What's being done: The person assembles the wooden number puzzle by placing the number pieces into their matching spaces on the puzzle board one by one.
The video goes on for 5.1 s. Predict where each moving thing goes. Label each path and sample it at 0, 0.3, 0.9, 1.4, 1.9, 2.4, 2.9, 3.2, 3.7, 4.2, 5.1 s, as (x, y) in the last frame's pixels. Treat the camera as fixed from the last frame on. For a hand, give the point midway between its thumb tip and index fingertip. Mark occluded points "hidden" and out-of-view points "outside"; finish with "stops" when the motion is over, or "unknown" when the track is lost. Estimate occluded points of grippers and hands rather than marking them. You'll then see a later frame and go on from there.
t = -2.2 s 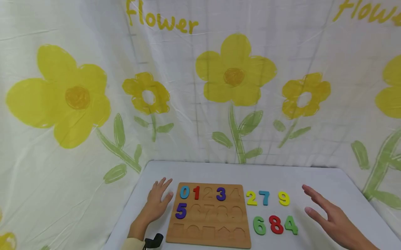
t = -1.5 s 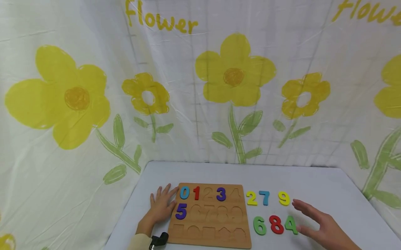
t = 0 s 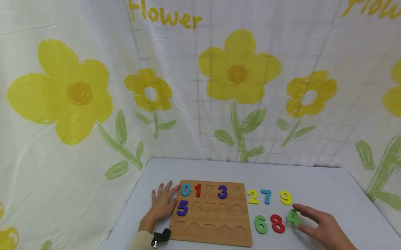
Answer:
green number 4 piece: (293, 217) (282, 209) (261, 192) (248, 181) (239, 187) (237, 192) stops
right hand: (290, 217) (279, 208) (260, 191) (246, 180) (238, 187) (234, 192) (235, 192) (240, 190) (251, 193) (265, 212) (274, 224)

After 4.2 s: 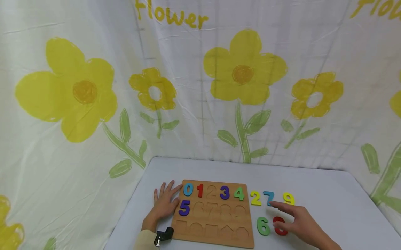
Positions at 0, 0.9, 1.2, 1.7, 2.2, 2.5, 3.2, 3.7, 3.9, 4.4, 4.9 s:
red number 8 piece: (280, 226) (280, 226) (280, 226) (280, 225) (280, 226) (280, 222) (264, 204) (248, 195) (241, 196) (229, 208) (225, 212)
right hand: (268, 214) (277, 226) (276, 226) (276, 226) (276, 225) (277, 222) (261, 204) (246, 195) (239, 196) (226, 207) (220, 212)

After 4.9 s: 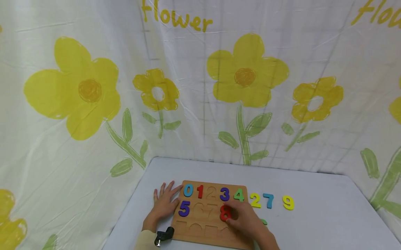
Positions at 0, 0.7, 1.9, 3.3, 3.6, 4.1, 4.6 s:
green number 6 piece: (264, 222) (264, 222) (264, 222) (256, 218) (245, 213) (224, 203) (208, 204)
right hand: (220, 213) (228, 211) (260, 226) (252, 217) (240, 210) (220, 202) (204, 204)

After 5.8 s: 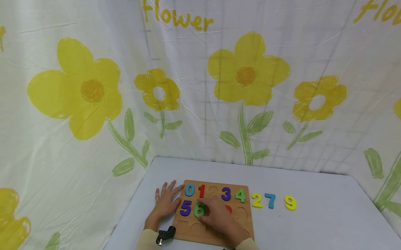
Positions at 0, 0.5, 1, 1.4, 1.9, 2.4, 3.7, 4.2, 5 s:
yellow number 9 piece: (290, 203) (290, 203) (290, 203) (290, 203) (290, 203) (290, 203) (291, 201) (281, 205) (258, 208)
right hand: (194, 210) (210, 205) (242, 204) (270, 203) (288, 201) (289, 203) (288, 203) (278, 206) (254, 206)

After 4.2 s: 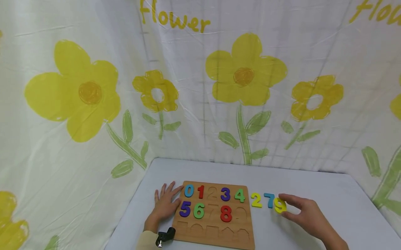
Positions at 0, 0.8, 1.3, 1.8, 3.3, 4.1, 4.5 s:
yellow number 9 piece: (280, 205) (256, 208) (245, 211) (241, 214) stops
right hand: (277, 205) (253, 206) (243, 211) (237, 214) (279, 202) (269, 199) (266, 200)

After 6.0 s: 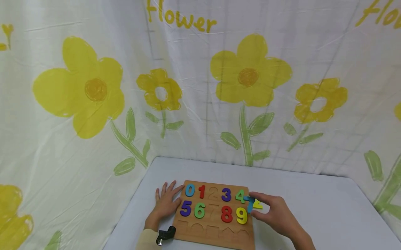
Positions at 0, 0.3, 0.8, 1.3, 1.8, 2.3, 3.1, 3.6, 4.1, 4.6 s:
blue number 7 piece: (250, 203) (237, 204) (221, 206) (215, 210) stops
yellow number 2 piece: (258, 204) (258, 204) (258, 204) (258, 204) (258, 204) (258, 204) (258, 204) (258, 201) (258, 201) (256, 194)
right hand: (246, 203) (232, 206) (216, 207) (209, 210) (207, 211) (221, 201) (259, 196) (256, 199) (254, 201) (253, 193)

